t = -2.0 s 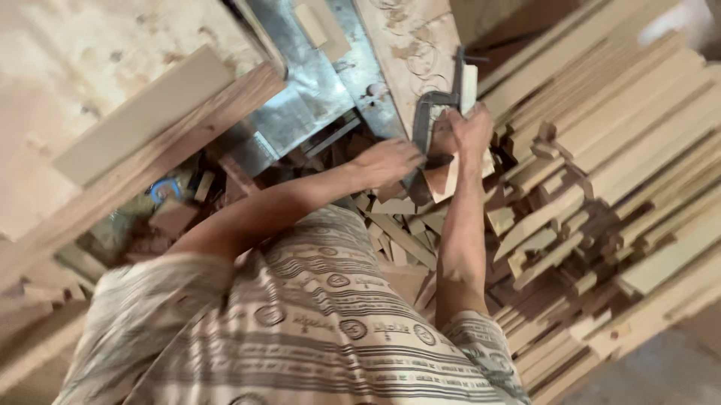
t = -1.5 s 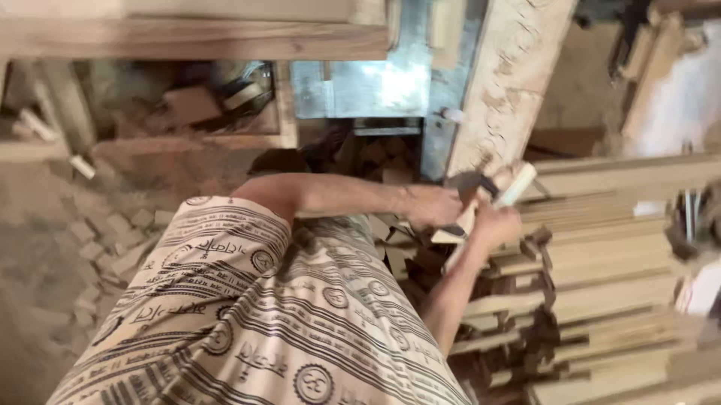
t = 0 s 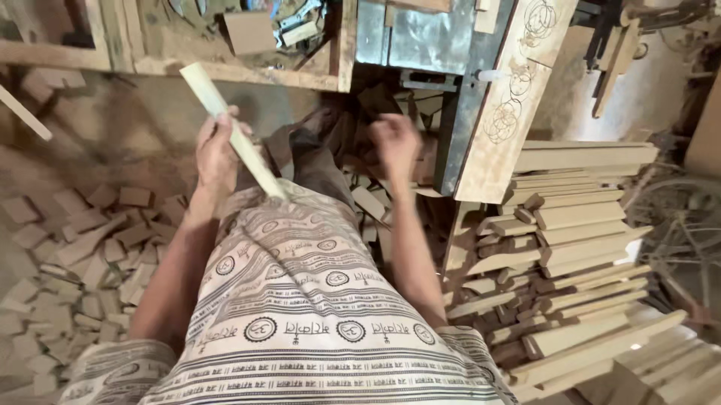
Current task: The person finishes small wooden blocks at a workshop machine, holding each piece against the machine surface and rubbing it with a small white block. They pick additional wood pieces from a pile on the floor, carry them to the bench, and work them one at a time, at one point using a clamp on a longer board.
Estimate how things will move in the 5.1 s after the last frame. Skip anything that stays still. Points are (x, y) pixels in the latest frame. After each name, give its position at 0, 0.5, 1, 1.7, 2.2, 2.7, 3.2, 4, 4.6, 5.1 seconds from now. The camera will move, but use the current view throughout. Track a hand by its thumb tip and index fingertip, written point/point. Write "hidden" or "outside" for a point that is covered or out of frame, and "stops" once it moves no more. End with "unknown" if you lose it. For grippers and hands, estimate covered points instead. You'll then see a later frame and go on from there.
pale narrow wooden strip: (233, 133) (191, 137) hidden hidden hidden hidden hidden hidden hidden hidden
small white glue bottle: (491, 75) (487, 74) (484, 119) (481, 184) (467, 220) hidden hidden hidden hidden hidden
flat wooden stop plate with raised block: (487, 15) (487, 15) (487, 15) (487, 15) (487, 15) (487, 15) (487, 15) outside stops
left hand: (228, 119)/(239, 112) (223, 139)/(230, 119) (266, 148)/(268, 132) (246, 103)/(241, 91) (228, 127)/(228, 120) (281, 134)/(280, 129) (342, 126)/(340, 120) (345, 68)/(346, 59) (359, 18)/(358, 8) (363, 6)/outside
right hand: (380, 127)/(385, 120) (468, 78)/(496, 76) (474, 66)/(487, 68) (462, 177)/(466, 178) (453, 216)/(457, 222) (453, 202)/(456, 208) (489, 177)/(497, 181) (461, 41)/(477, 28) outside outside

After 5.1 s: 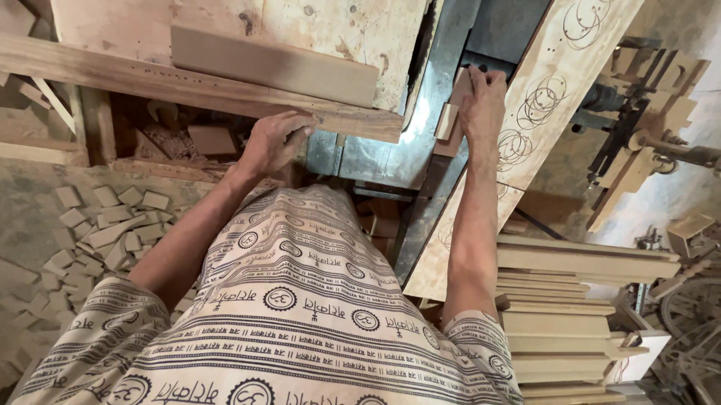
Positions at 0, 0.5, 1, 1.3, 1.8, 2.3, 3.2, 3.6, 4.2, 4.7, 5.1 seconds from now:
flat wooden stop plate with raised block: (453, 114) (450, 126) (449, 138) stops
long brown bevelled board: (274, 66) (274, 66) (274, 66) (274, 66) (274, 67) (278, 91) (274, 93) (274, 89) (280, 89) (317, 101) (321, 100)
left hand: (310, 132)/(313, 122) (311, 133)/(316, 122) (315, 132)/(319, 121) (310, 122)/(315, 109) (305, 94)/(296, 47) (309, 119)/(292, 76) (305, 116)/(285, 74) (311, 111)/(291, 65) (279, 93)/(278, 64) (318, 107)/(323, 79) (312, 104)/(318, 76)
right hand: (473, 96)/(473, 67) (464, 98)/(470, 80) (472, 123)/(481, 104) (464, 124)/(466, 114) (541, 198)/(554, 202) (477, 175)/(478, 173) (474, 177)/(471, 173) (490, 185)/(487, 179) (395, 186)/(402, 180) (340, 123)/(347, 111) (342, 112)/(352, 101)

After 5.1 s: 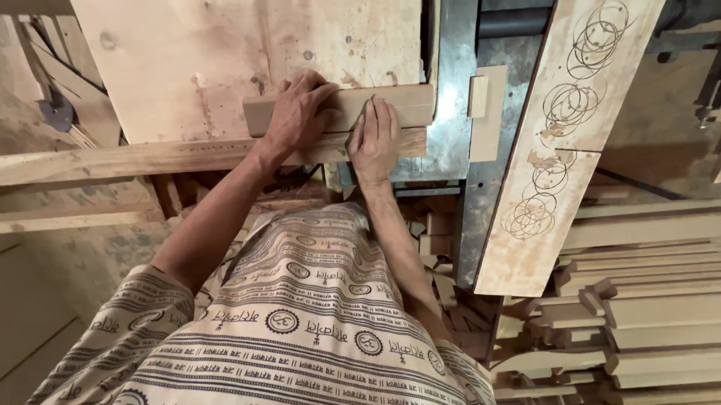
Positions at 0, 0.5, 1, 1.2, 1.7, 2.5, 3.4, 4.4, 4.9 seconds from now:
long brown bevelled board: (339, 110) (336, 93) (333, 61) (331, 49) (329, 18) (332, 103) (312, 100) (320, 104) (348, 101)
plywood sliding table with wooden fence: (254, 54) (248, 32) (246, 2) outside outside (253, 9) stops
left hand: (335, 116)/(335, 87) (331, 100)/(332, 69) (325, 70)/(327, 38) (322, 58)/(324, 25) (315, 24)/outside (324, 95)/(322, 88) (279, 95)/(288, 78) (308, 93)/(312, 75) (332, 98)/(337, 79)
right hand: (363, 116)/(370, 102) (364, 98)/(368, 85) (360, 68)/(364, 52) (358, 57)/(363, 39) (358, 24)/(363, 7) (414, 137)/(437, 126) (352, 131)/(363, 103) (385, 137)/(416, 118) (361, 124)/(366, 115)

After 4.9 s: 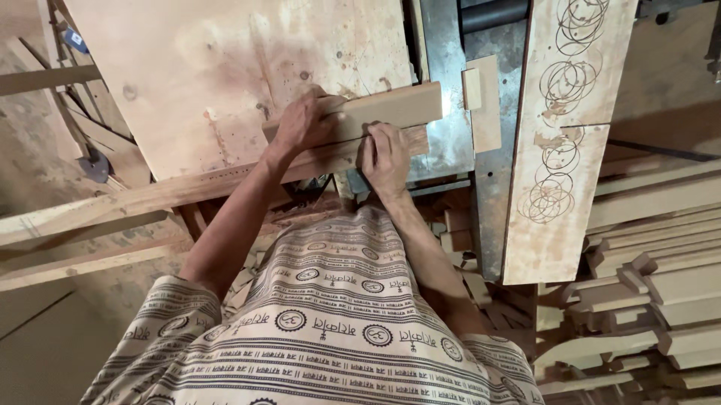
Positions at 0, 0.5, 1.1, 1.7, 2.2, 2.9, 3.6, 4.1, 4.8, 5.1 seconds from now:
long brown bevelled board: (354, 117) (372, 115) (386, 112) (385, 108) (390, 98) (386, 76) (374, 77) (381, 80) (383, 65) (373, 69)
left hand: (339, 117)/(341, 99) (357, 116)/(357, 96) (360, 116)/(364, 95) (344, 134)/(360, 97) (333, 121)/(343, 88) (321, 102)/(335, 66) (317, 108)/(333, 72) (323, 112)/(336, 74) (321, 97)/(332, 58) (332, 105)/(335, 63)
right hand: (369, 137)/(372, 128) (376, 130)/(375, 118) (372, 130)/(373, 119) (368, 128)/(369, 119) (363, 126)/(366, 118) (359, 119)/(361, 114) (345, 121)/(348, 111) (354, 125)/(357, 118) (352, 109)/(346, 104) (389, 150)/(389, 145)

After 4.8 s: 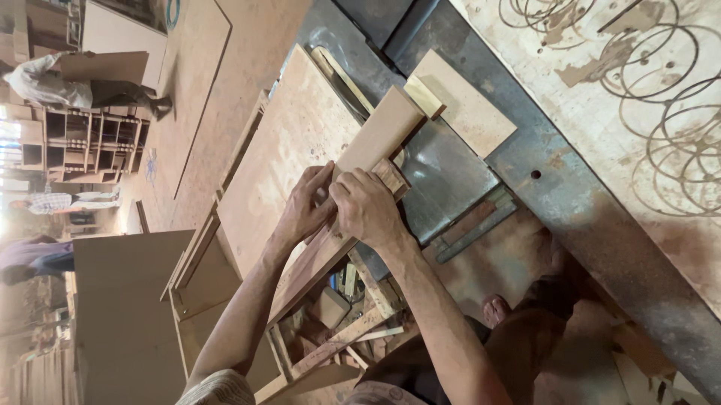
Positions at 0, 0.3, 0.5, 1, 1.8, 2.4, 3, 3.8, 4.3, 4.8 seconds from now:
long brown bevelled board: (370, 139) (373, 149) (374, 162) (377, 188) (377, 194) (374, 186) (350, 169) (349, 176) (342, 168) (327, 148)
plywood sliding table with wooden fence: (290, 163) (290, 163) (290, 163) (290, 163) (290, 163) (290, 163) (290, 163) (275, 224) (260, 212) (245, 197)
left hand: (335, 197)/(330, 162) (345, 199)/(334, 164) (351, 209)/(339, 175) (357, 221)/(340, 176) (372, 208)/(355, 184) (380, 203)/(357, 174) (385, 182)/(370, 159) (383, 179)/(379, 156) (371, 171)/(371, 158) (356, 154)/(356, 140)
right hand: (340, 191)/(337, 190) (364, 209)/(349, 202) (467, 208)/(459, 198) (631, 154)/(625, 136) (536, 166)/(524, 157) (488, 155)/(478, 146) (368, 190)/(354, 181) (370, 182)/(366, 167) (359, 176)/(361, 163) (342, 157)/(344, 144)

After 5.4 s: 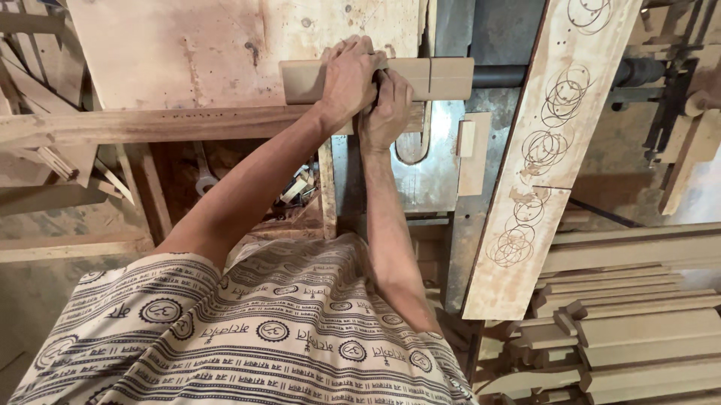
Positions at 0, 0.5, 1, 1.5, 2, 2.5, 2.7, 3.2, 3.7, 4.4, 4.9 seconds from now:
long brown bevelled board: (377, 81) (359, 82) (354, 147) (322, 157) (315, 147) stops
small square brown block: hidden (451, 79) (451, 79) (441, 77) (490, 103) (399, 238) (385, 238) (356, 244) (319, 254) (246, 286) hidden
plywood sliding table with wooden fence: (242, 39) (240, 36) (239, 85) (225, 95) (251, 126) stops
left hand: (372, 77)/(380, 68) (375, 84)/(383, 70) (386, 156)/(382, 128) (351, 167)/(348, 137) (346, 156)/(341, 122) (390, 237)/(408, 202) (378, 234)/(392, 205) (355, 243)/(366, 205) (330, 267)/(322, 233) (235, 276)/(240, 273) (253, 260)/(263, 255)
right hand: (371, 82)/(380, 71) (374, 86)/(383, 74) (493, 128)/(519, 102) (455, 101)/(454, 52) (488, 132)/(521, 104) (430, 249)/(409, 210) (419, 243)/(394, 220) (376, 235)/(379, 206) (506, 229)/(511, 219) (510, 208)/(510, 209) (514, 192)/(516, 194)

